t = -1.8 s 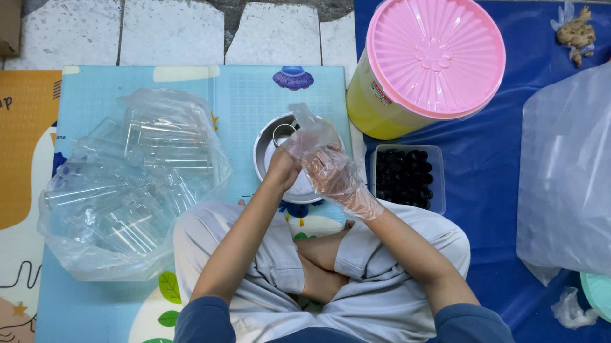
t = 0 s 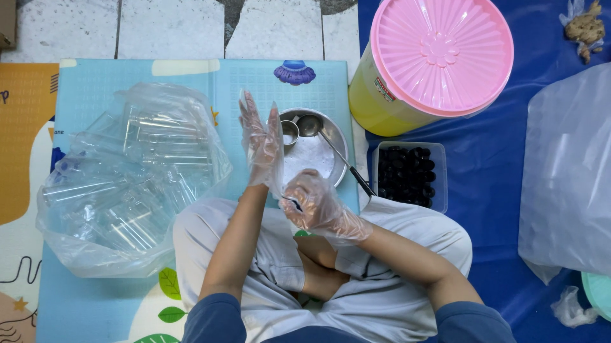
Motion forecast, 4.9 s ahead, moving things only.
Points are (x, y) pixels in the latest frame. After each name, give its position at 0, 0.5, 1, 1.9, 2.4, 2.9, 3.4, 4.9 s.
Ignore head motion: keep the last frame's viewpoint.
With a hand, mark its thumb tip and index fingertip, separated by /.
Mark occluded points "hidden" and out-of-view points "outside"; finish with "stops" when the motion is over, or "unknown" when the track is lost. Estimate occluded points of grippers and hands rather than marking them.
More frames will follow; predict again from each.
pink round plastic lid: (441, 51) (441, 51) (441, 51) (441, 51) (445, 57) (444, 56) (482, 9) (220, 80)
left hand: (277, 107)/(247, 91) (312, 132)/(301, 92) (324, 127)/(322, 97) (303, 109)/(297, 89) (394, 97)/(407, 84) (398, 93)/(401, 97) (405, 31)/(417, 38) (209, 117)/(206, 107)
right hand: (277, 206)/(287, 195) (289, 175)/(294, 181) (283, 181)/(288, 175) (298, 183)/(300, 192) (419, 105)/(422, 97) (433, 103)/(427, 99) (464, 31)/(475, 15) (301, 202)/(307, 184)

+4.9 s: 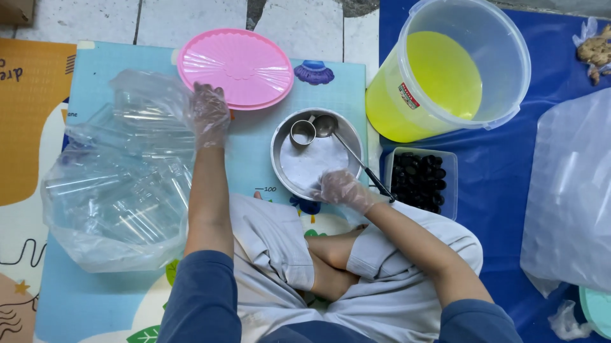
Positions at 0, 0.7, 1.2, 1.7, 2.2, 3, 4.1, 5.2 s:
pink round plastic lid: (236, 69) (260, 90) stops
metal ladle with black handle: (352, 153) (352, 153) (354, 150) (374, 141) (511, 110) (443, 65) (434, 72) hidden
left hand: (222, 105)/(220, 95) (268, 134)/(268, 132) (281, 138)/(281, 136) (303, 123)/(295, 118) (369, 43)/(366, 61) (407, 56)/(407, 49) (402, 96)/(402, 67) (322, 113)/(317, 78)
right hand: (310, 196)/(317, 179) (330, 203)/(337, 201) (346, 166)/(356, 161) (391, 161)/(400, 152) (561, 176)/(554, 168) (452, 71)/(457, 88) (442, 78)/(431, 82) (458, 86)/(455, 92)

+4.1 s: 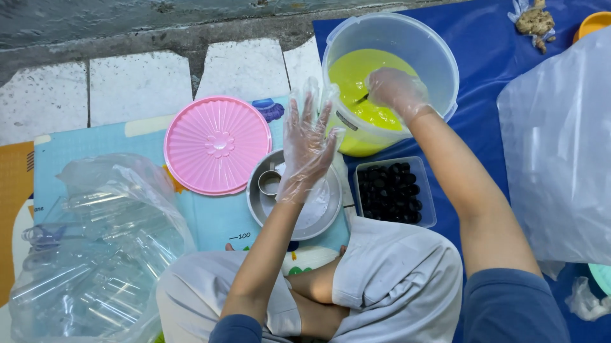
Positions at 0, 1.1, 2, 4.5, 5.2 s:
metal ladle with black handle: (361, 100) hidden (393, 70) (383, 93) (382, 84)
left hand: (335, 131)/(330, 102) (265, 163)/(248, 134) (250, 165)/(250, 139) (245, 288)/(295, 243) (344, 213)/(344, 231)
right hand: (380, 96)/(372, 101) (404, 95)/(404, 100) (419, 80)/(420, 90) (394, 93)/(394, 97) (392, 89)/(391, 95)

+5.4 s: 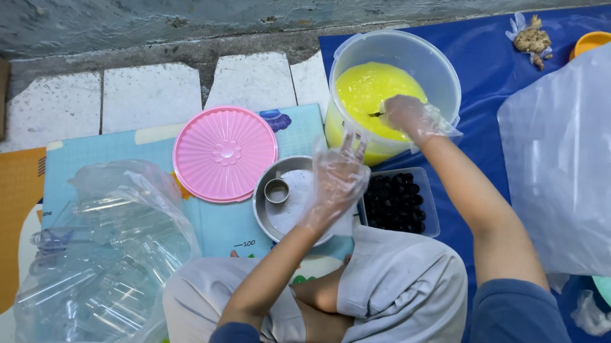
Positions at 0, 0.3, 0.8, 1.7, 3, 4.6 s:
metal ladle with black handle: (376, 114) (397, 120) (418, 120) (356, 159) (317, 201) (317, 201)
left hand: (364, 168)/(366, 141) (345, 153)/(364, 123) (277, 175)/(279, 142) (250, 173)/(226, 148) (269, 164)/(241, 149) (265, 209)/(282, 212)
right hand: (393, 120)/(392, 121) (421, 125)/(426, 131) (439, 148)/(455, 183) (399, 188)/(398, 178) (298, 207)/(310, 198) (201, 168)/(223, 110)

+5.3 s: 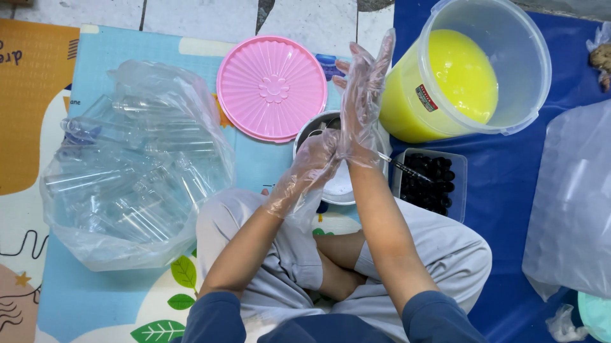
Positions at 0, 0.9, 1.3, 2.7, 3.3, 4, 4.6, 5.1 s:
small steel measuring cup: (319, 138) (319, 138) (319, 138) hidden hidden (366, 136) (355, 146) (502, 44)
small clear plastic bottle: hidden hidden hidden (365, 126) (430, 72) (362, 89) (323, 102) (344, 95)
left hand: (352, 153)/(349, 150) (345, 161)/(339, 164) (188, 86)/(179, 78) (329, 123)/(338, 85) (469, 60)/(442, 83) (386, 98)/(370, 70) (343, 114)/(325, 88) (336, 92)/(359, 80)
right hand: (359, 59)/(397, 38) (371, 68)/(367, 39) (321, 114)/(327, 107) (386, 138)/(391, 118) (439, 83)/(454, 75) (385, 116)/(388, 126) (376, 151)/(379, 142) (513, 63)/(506, 77)

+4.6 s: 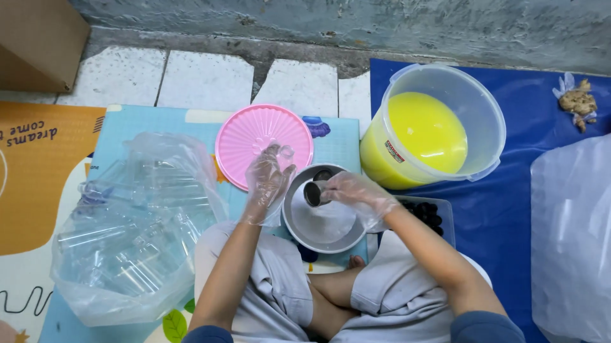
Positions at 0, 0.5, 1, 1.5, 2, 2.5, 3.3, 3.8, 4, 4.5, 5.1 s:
small steel measuring cup: (316, 193) (421, 93) (415, 131) (411, 118) (412, 116) (400, 124) (398, 134) (359, 162) (347, 167) (337, 172) (336, 173)
small clear plastic bottle: (279, 160) (289, 154) (292, 163) (294, 163) (296, 166) (303, 173) (308, 176) (311, 180) (314, 182) stops
left hand: (298, 168)/(280, 148) (284, 152)/(297, 142) (309, 172)/(308, 154) (315, 168)/(300, 148) (313, 174)/(295, 150) (318, 178)/(314, 160) (327, 180)/(320, 160) (329, 184)/(323, 172) (328, 183)/(324, 169) (329, 186)/(328, 172) (330, 189)/(328, 172)
right hand: (327, 198)/(330, 189) (426, 110)/(426, 122) (427, 129)/(428, 136) (424, 118)/(424, 134) (428, 114)/(427, 127) (416, 122)/(416, 143) (413, 142)/(415, 160) (360, 181)/(355, 189) (350, 190)/(344, 196) (346, 202)/(339, 199) (338, 211)/(334, 193)

